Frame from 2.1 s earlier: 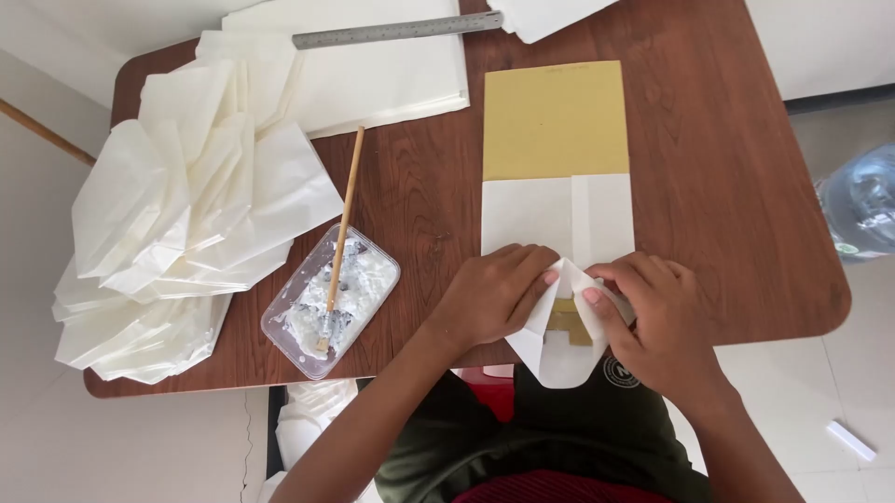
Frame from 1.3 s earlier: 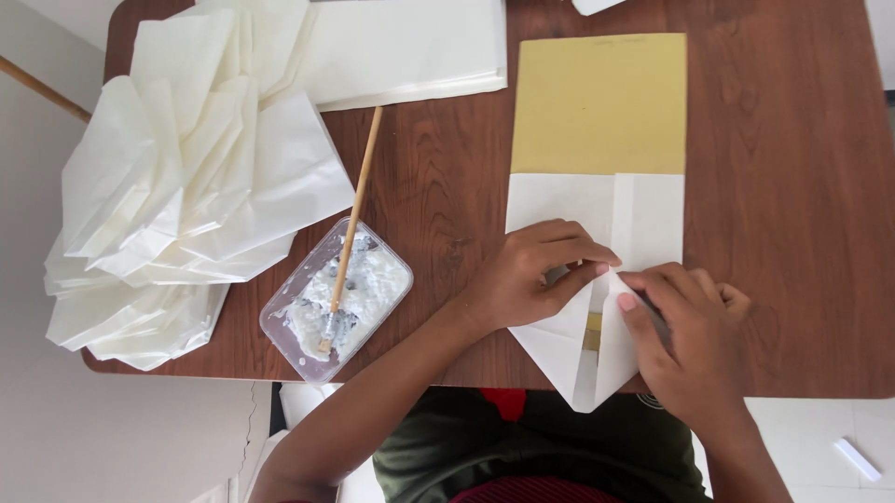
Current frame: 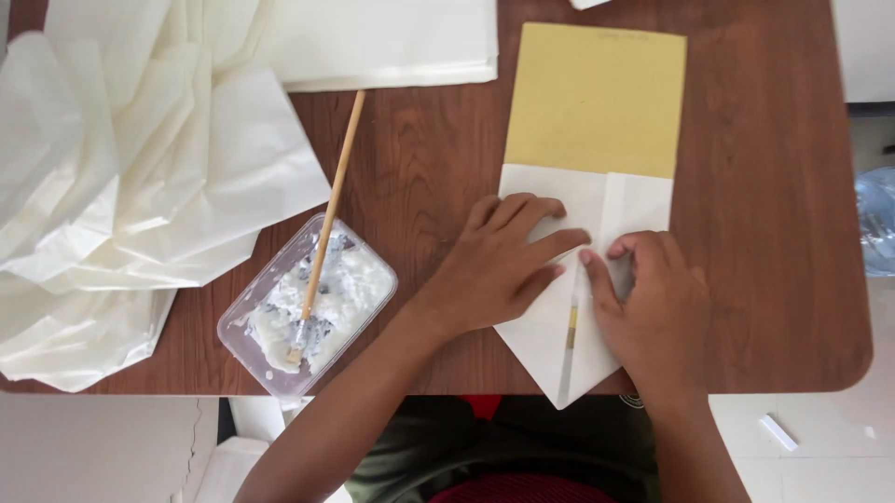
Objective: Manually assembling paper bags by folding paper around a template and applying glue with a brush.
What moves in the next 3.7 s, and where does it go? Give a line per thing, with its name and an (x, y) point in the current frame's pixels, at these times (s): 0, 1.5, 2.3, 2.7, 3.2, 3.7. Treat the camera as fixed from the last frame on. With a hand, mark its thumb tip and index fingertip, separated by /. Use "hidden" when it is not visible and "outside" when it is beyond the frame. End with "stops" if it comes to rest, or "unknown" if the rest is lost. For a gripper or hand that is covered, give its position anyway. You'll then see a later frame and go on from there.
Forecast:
white paper bag: (582, 272) (584, 303) (574, 345) (589, 270) (617, 215) (558, 249)
yellow cardboard template: (596, 101) (573, 125) (565, 118) (562, 126) stops
wooden glue brush: (327, 226) (327, 226) (327, 226) (316, 222) (357, 324) (401, 368)
left hand: (557, 265)/(580, 241) (560, 349)/(593, 272) (553, 323)/(559, 250) (561, 321)/(572, 243) (588, 298)/(592, 218) (538, 314)/(566, 263)
right hand: (589, 254)/(617, 259) (617, 377)/(610, 312) (384, 247)/(421, 240) (303, 200)/(315, 185) (338, 311)/(347, 300) (392, 373)/(422, 355)

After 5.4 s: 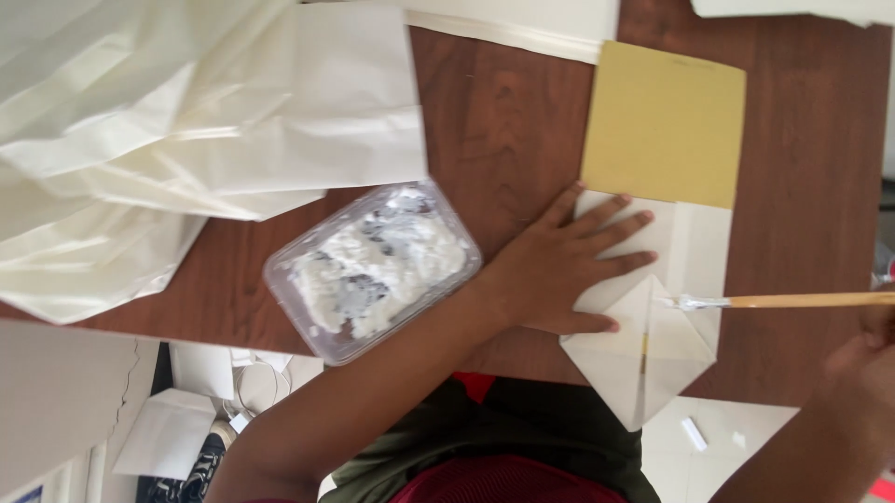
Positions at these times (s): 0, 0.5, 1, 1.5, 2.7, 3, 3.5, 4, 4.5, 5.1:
white paper bag: (654, 296) (665, 294) (668, 290) (665, 290) (671, 306) (674, 307) (671, 304) stops
wooden glue brush: (797, 300) (774, 311) (781, 351) (774, 373) (767, 383) (780, 406) (799, 391) (797, 395) (780, 416) (791, 399)
left hand: (618, 327)/(654, 255) (638, 327)/(673, 272) (642, 330)/(674, 269) (639, 329)/(670, 270) (640, 337)/(674, 278) (638, 359)/(678, 277) stops
right hand: (887, 340)/(875, 348) (890, 313)/(857, 322) outside/(847, 383) outside/(862, 441) (878, 471)/(841, 424) outside/(875, 446) outside/(874, 424) outside/(865, 421) outside/(857, 438) outside/(861, 432)

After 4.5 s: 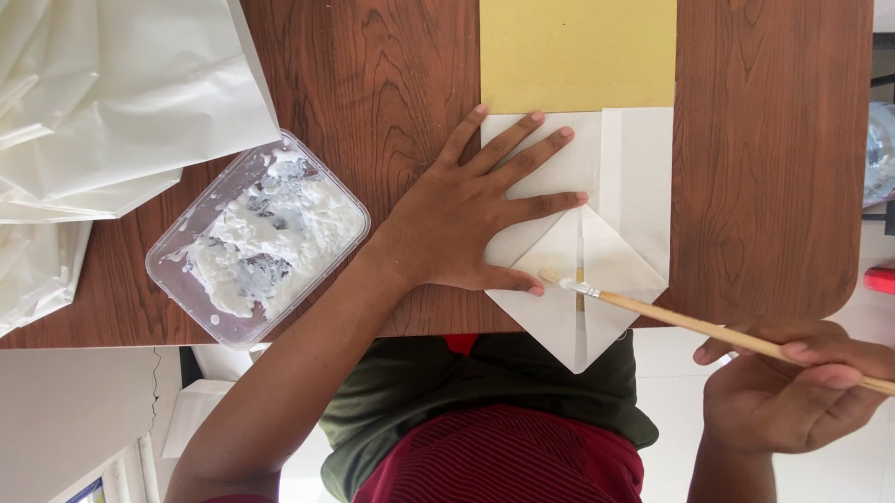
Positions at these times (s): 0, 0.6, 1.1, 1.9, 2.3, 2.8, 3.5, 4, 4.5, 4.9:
white paper bag: (578, 226) (581, 229) (585, 228) (589, 232) (587, 235) (585, 234) (568, 257) (570, 235) (580, 243) (586, 242)
wooden glue brush: (727, 335) (749, 313) (777, 332) (772, 330) (749, 329) (552, 251) (297, 150) stops
left hand: (549, 295)/(585, 196) (548, 296)/(587, 196) (550, 295)/(592, 196) (550, 298)/(592, 198) (549, 297)/(590, 198) (543, 299)/(583, 197) (540, 277)/(567, 199) (524, 270)/(548, 224) (548, 257)/(558, 242) (556, 261)/(557, 252)
right hand: (850, 369)/(810, 350) (884, 371)/(825, 341) outside/(874, 374) outside/(867, 363) (843, 379)/(801, 351) unknown

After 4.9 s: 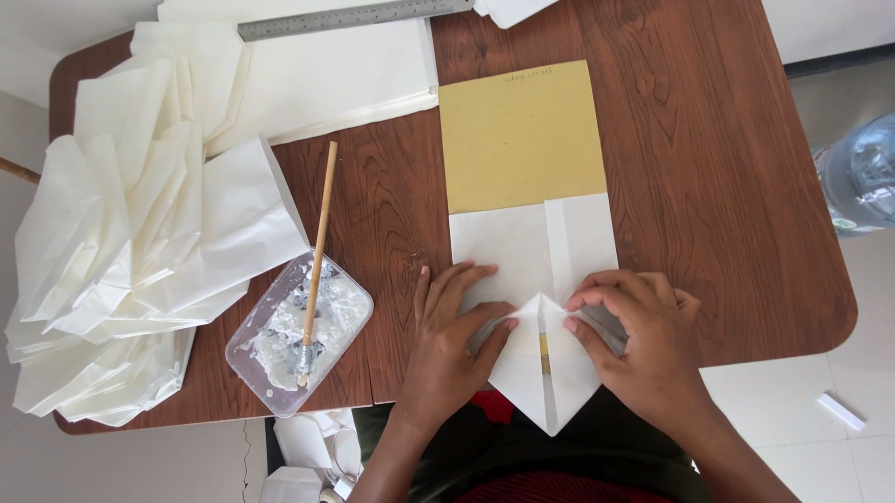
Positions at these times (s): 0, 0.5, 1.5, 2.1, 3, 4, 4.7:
left hand: (510, 319)/(512, 312) (501, 336)/(500, 312) (504, 315)/(506, 313) (521, 302)/(522, 298) (500, 319)/(507, 301) (499, 306)/(500, 306) (496, 315)/(501, 316)
right hand: (569, 321)/(570, 311) (554, 311)/(536, 325) (564, 308)/(561, 307) (552, 310)/(557, 308) (558, 324)/(570, 316) (559, 313)/(560, 302) (578, 310)/(562, 326)

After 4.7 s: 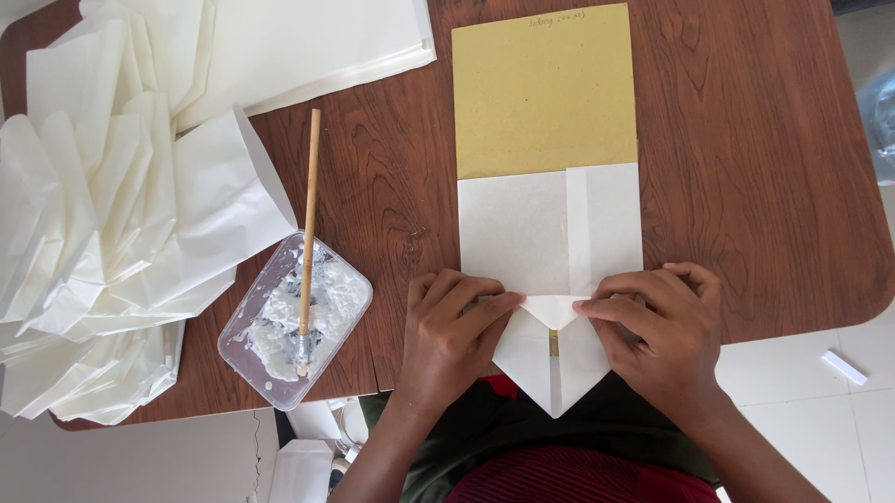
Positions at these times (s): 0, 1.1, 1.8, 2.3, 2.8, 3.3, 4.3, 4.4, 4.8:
white paper bag: (551, 277) (555, 280) (560, 284) (556, 286) (577, 249) (579, 209) stops
wooden glue brush: (309, 240) (309, 240) (309, 240) (309, 240) (309, 240) (309, 240) (382, 301) (377, 331) (456, 294)
left hand: (510, 300)/(516, 301) (500, 313)/(505, 305) (506, 316)/(500, 325) (543, 417)/(540, 336) (565, 409)/(528, 329) outside/(236, 490) (288, 388)/(210, 350) stops
right hand: (599, 291)/(584, 309) (562, 327)/(552, 341) (556, 396)/(554, 359) (586, 418)/(573, 352) (593, 346)/(583, 307) (558, 325)/(552, 302) (357, 319)/(369, 291) (351, 348)/(362, 321) (458, 333)/(454, 302)

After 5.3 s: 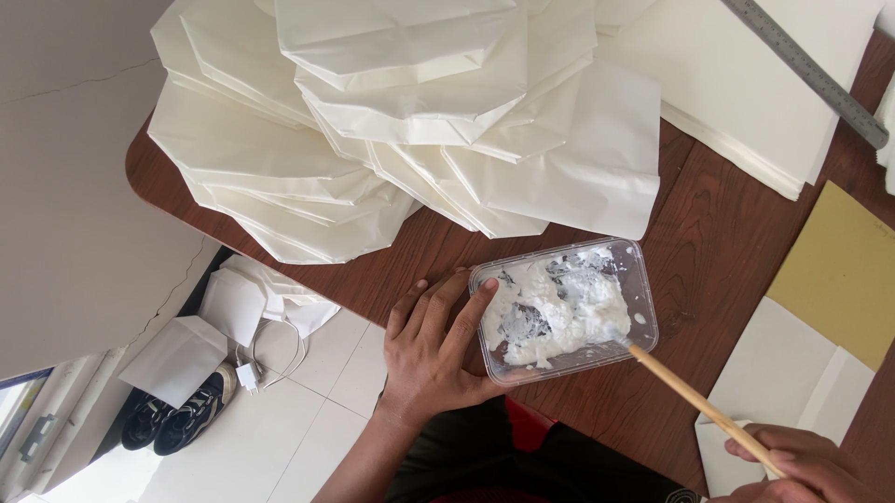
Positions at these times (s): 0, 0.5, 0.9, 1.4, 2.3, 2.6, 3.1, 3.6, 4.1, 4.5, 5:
wooden glue brush: (727, 426) (752, 406) (754, 425) (883, 399) outside outside outside outside outside outside outside
left hand: (542, 373)/(493, 281) (538, 375)/(491, 281) (539, 371)/(489, 281) (531, 423)/(484, 296) (803, 466)/(837, 447) (799, 478)/(836, 457) (798, 472)/(831, 458) (794, 471)/(831, 456) (796, 470)/(833, 455) (805, 475)/(842, 455) (799, 472)/(839, 451)
right hand: (779, 467)/(774, 454) (836, 456)/(802, 425) (851, 476)/(813, 446) outside outside outside outside outside outside outside outside

